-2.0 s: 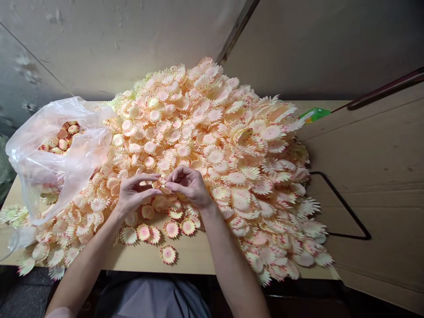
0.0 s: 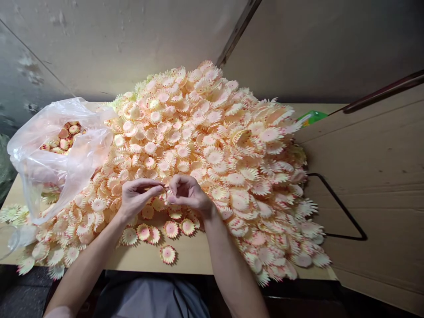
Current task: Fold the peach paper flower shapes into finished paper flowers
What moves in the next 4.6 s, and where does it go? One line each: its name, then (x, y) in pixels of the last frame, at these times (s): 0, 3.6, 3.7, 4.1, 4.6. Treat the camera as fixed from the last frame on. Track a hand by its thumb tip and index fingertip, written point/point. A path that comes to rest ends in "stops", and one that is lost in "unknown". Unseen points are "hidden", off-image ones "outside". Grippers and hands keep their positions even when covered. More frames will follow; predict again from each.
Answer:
small stack of peach paper flowers: (166, 189) (154, 176) (155, 178) (160, 184) (158, 187)
left hand: (161, 190)/(160, 186) (155, 187)/(152, 167) unknown

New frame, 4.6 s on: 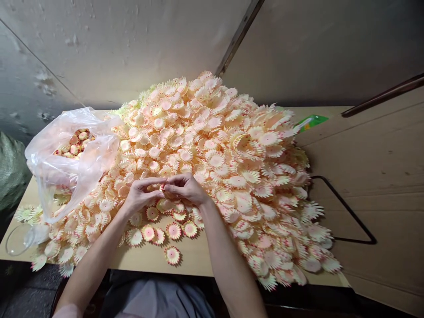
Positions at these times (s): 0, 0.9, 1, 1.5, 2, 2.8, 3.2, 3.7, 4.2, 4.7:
small stack of peach paper flowers: (163, 189) (161, 186) (161, 186) (160, 186) (160, 187) (160, 184) (159, 183) (159, 183) (159, 182) (155, 181)
left hand: (165, 195)/(165, 181) (162, 189)/(161, 184) (162, 188)/(160, 184) (160, 187)/(158, 183) (160, 187)/(158, 183) (157, 184)/(156, 183) (161, 187)/(160, 188) (159, 187)/(161, 187) (160, 188)/(161, 188) (150, 181)/(151, 186)
right hand: (164, 189)/(164, 191) (163, 187)/(164, 189) (162, 189)/(163, 189) (162, 187)/(162, 188) (162, 188)/(162, 189) (164, 185)/(166, 189) (162, 187)/(162, 187) (162, 187)/(162, 187) (162, 188)/(161, 188) (170, 181)/(172, 184)

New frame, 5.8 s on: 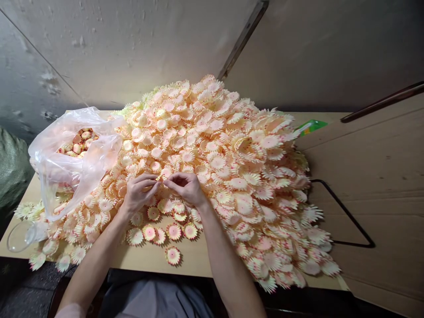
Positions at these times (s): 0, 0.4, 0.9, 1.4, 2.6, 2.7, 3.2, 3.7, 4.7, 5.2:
small stack of peach paper flowers: (161, 179) (161, 179) (149, 183) (147, 171) (157, 180) (158, 182) (164, 184) (166, 182) (156, 175) (167, 185)
left hand: (159, 184)/(159, 187) (159, 184)/(158, 189) (148, 183)/(147, 191) (149, 180)/(147, 176) (159, 189)/(159, 182) (160, 190)/(160, 181) (164, 191)/(167, 180) (163, 190)/(167, 181) (155, 183)/(151, 169) (166, 193)/(170, 185)
right hand: (164, 184)/(167, 185) (171, 177)/(172, 182) (194, 161)/(192, 166) (166, 182)/(169, 163) (158, 177)/(160, 175) (157, 182)/(160, 180) (164, 188)/(163, 185) (169, 182)/(169, 183) (181, 173)/(183, 173) (169, 189)/(168, 186)

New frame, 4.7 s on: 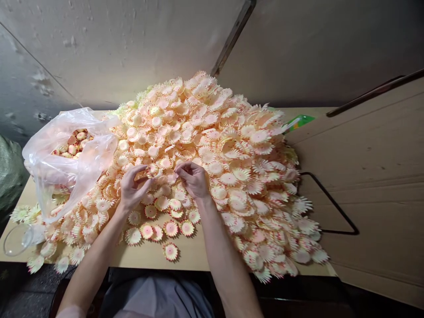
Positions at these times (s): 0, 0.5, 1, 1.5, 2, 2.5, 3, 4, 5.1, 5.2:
small stack of peach paper flowers: (152, 174) (164, 184) (163, 184) (162, 184) (160, 179) (161, 180) stops
left hand: (152, 181)/(147, 168) (163, 191)/(166, 183) (163, 190)/(166, 181) (162, 189)/(166, 181) (158, 184)/(157, 180) (160, 185)/(159, 190) stops
right hand: (176, 171)/(178, 171) (165, 187)/(164, 184) (166, 187)/(165, 187) (166, 186)/(164, 187) (166, 181)/(165, 183) (164, 185)/(164, 188) (163, 186)/(163, 188) stops

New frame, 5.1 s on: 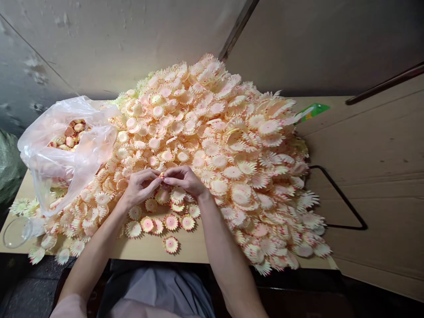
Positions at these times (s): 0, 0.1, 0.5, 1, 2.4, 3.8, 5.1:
left hand: (162, 180)/(161, 186) (162, 180)/(161, 185) (163, 181)/(162, 185) (162, 179)/(161, 185) (158, 180)/(158, 178) (155, 173)/(154, 170) (159, 178)/(159, 177)

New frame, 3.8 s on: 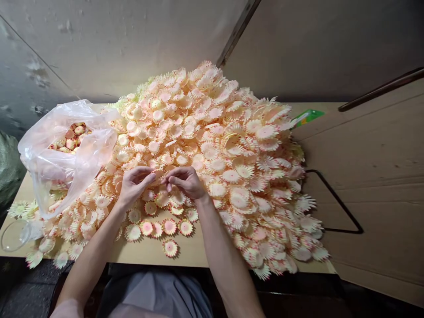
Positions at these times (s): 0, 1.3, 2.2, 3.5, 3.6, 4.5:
left hand: (155, 177)/(154, 173) (159, 181)/(159, 180) (159, 182)/(160, 180) (164, 189)/(161, 178) (163, 185)/(161, 179) (154, 178)/(153, 174)
right hand: (169, 180)/(166, 180) (161, 188)/(159, 187) (161, 190)/(160, 186) (163, 187)/(161, 185) (163, 186)/(162, 184) (166, 186)/(166, 184)

